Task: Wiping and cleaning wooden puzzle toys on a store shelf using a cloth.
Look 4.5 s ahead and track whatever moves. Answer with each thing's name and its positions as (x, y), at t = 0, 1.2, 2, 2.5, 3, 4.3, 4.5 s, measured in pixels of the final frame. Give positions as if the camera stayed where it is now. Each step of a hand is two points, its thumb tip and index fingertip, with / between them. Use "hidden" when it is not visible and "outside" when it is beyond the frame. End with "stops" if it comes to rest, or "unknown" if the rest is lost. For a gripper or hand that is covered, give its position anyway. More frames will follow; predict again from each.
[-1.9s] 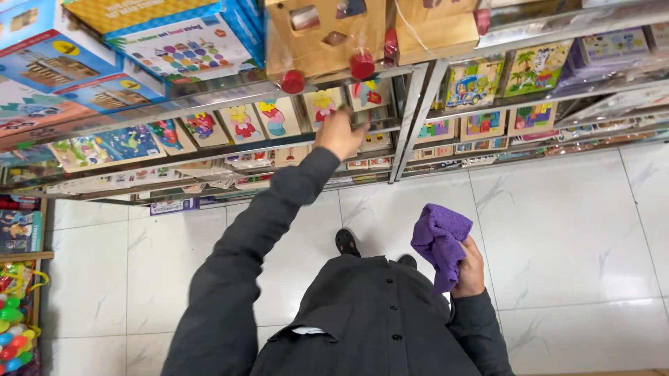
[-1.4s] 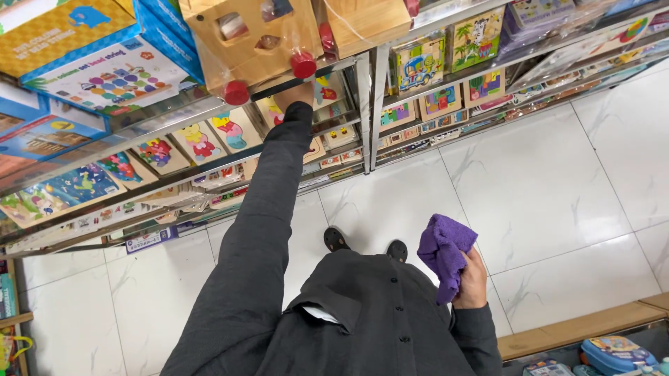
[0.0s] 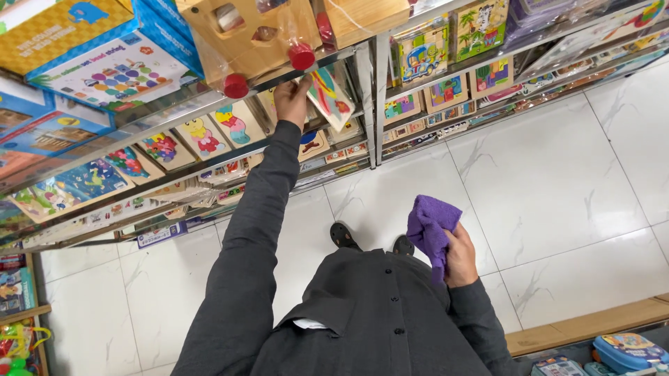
purple cloth: (432, 230) (347, 160) (384, 165) (391, 201) (384, 200) (439, 223) (414, 197)
wooden airplane puzzle: (330, 96) (322, 207) (233, 194) (124, 170) outside stops
wooden airplane puzzle: hidden (295, 87) (295, 87) (295, 87) (295, 87) (330, 91) (325, 121)
left hand: (310, 81)/(307, 78) (310, 200)/(311, 188) (209, 184)/(202, 165) unknown
right hand: (442, 229)/(435, 213) (351, 166)/(339, 155) (401, 150)/(380, 135) (396, 194)/(391, 183) (392, 197)/(386, 187) (448, 220)/(442, 207) (417, 198)/(414, 180)

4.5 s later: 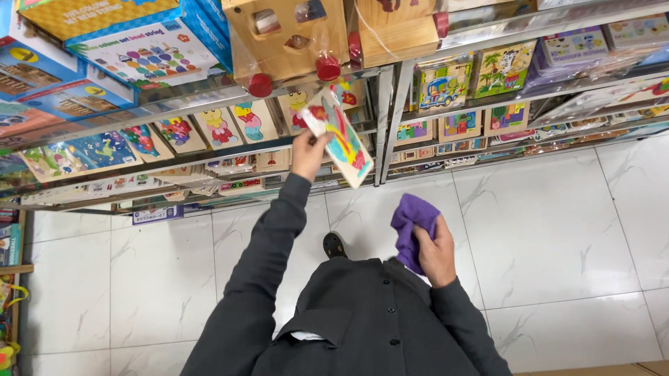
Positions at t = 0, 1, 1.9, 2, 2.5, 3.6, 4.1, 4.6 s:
purple cloth: (414, 227) (302, 214) (356, 181) (366, 176) (382, 188) (419, 249) (445, 259) (338, 213)
wooden airplane puzzle: (339, 138) (314, 204) (304, 223) (251, 193) outside hidden hidden hidden
wooden airplane puzzle: (350, 94) (350, 94) (350, 94) (350, 94) (350, 94) (350, 94) (349, 103) (350, 181)
left hand: (330, 137)/(329, 132) (266, 213)/(290, 195) (261, 223)/(266, 218) (199, 215)/(202, 210) outside (349, 85)/(335, 89) (345, 84)/(330, 77) (327, 185)/(337, 178)
right hand: (417, 228)/(417, 210) (304, 229)/(285, 203) (351, 179)/(354, 163) (358, 176)/(359, 161) (378, 184)/(380, 173) (414, 242)/(422, 231) (442, 251)/(451, 243) (343, 218)/(342, 190)

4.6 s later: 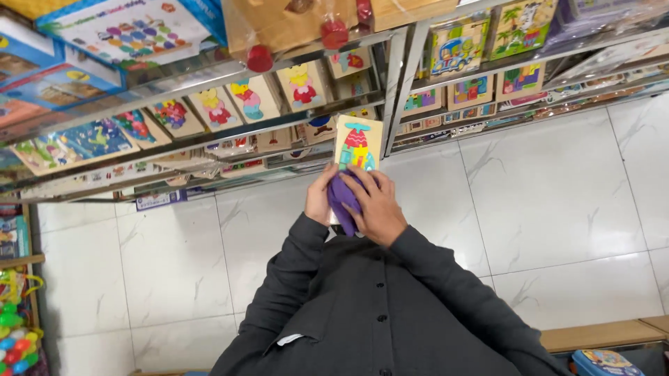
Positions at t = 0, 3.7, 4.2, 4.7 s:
purple cloth: (346, 198) (394, 207) (422, 218) (433, 222)
wooden airplane puzzle: (356, 162) outside hidden hidden
right hand: (351, 203)/(349, 173) (396, 199)/(391, 194) (430, 210)/(424, 205) (445, 214)/(438, 209)

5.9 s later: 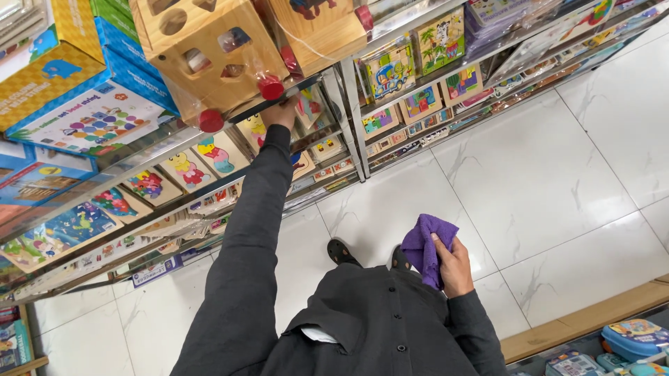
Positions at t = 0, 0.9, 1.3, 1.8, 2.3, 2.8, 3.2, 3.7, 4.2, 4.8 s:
purple cloth: (428, 244) (334, 240) (345, 189) (283, 253) (258, 244) (297, 236) (307, 183) (391, 208) (386, 215) (424, 231)
wooden airplane puzzle: (307, 107) (323, 216) (338, 239) (270, 232) (269, 251) (260, 235) (268, 246) (131, 213) outside hidden
left hand: (299, 94)/(288, 93) (298, 241)/(306, 218) (330, 241)/(321, 229) (280, 232)/(292, 202) (274, 239)/(286, 209) (252, 239)/(258, 238) (250, 250)/(256, 244) unknown
right hand: (435, 236)/(428, 234) (342, 258)/(318, 233) (347, 195)/(342, 172) (302, 261)/(276, 236) (281, 256)/(248, 229) (308, 238)/(295, 216) (310, 184)/(305, 165) (386, 204)/(390, 191) (383, 211)/(389, 197) (421, 225)/(429, 212)

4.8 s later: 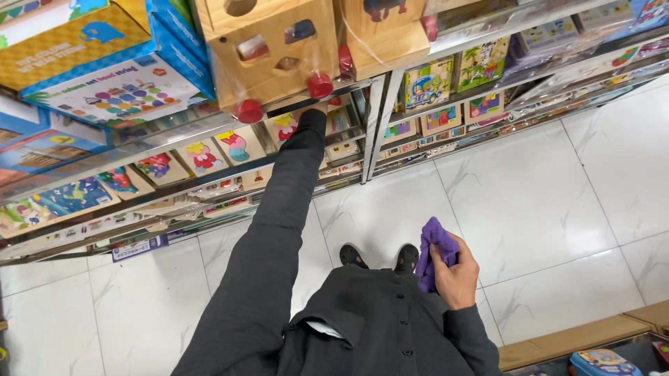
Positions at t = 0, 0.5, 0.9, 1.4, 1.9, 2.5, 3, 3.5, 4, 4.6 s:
purple cloth: (435, 251) (485, 242) (432, 222) (355, 227) (399, 197) (384, 226) (409, 232) (426, 238) (448, 243) (481, 263)
wooden airplane puzzle: (334, 102) (346, 109) (354, 181) (356, 225) (376, 246) (344, 228) outside hidden hidden hidden
left hand: (328, 86)/(310, 87) (331, 92)/(315, 92) (338, 180)/(336, 174) (325, 243)/(339, 221) (365, 245)/(356, 228) (337, 229)/(337, 239) outside unknown
right hand: (432, 245)/(441, 232) (483, 236)/(488, 226) (428, 226)/(430, 200) (358, 251)/(337, 227) (390, 193)/(375, 187) (381, 212)/(368, 208) (419, 216)/(410, 217) (441, 232)/(433, 226) (462, 235)/(455, 226) (499, 256)/(492, 247)

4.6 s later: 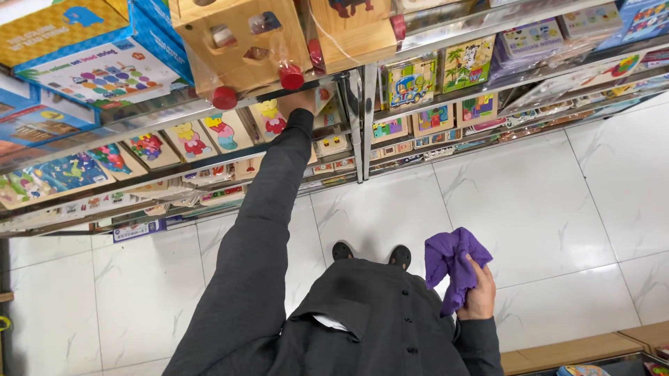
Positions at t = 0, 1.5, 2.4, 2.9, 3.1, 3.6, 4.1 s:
purple cloth: (454, 264) (376, 233) (413, 231) (430, 233) (438, 232) (460, 262) (458, 249)
wooden airplane puzzle: (322, 99) (348, 230) (156, 175) outside outside hidden hidden
left hand: (310, 82)/(300, 86) (340, 236)/(332, 229) unknown
right hand: (471, 258)/(466, 249) (351, 235)/(347, 216) (409, 207)/(398, 195) (439, 219)/(431, 211) (449, 222)/(442, 214) (476, 255)/(469, 244) (470, 238)/(462, 231)

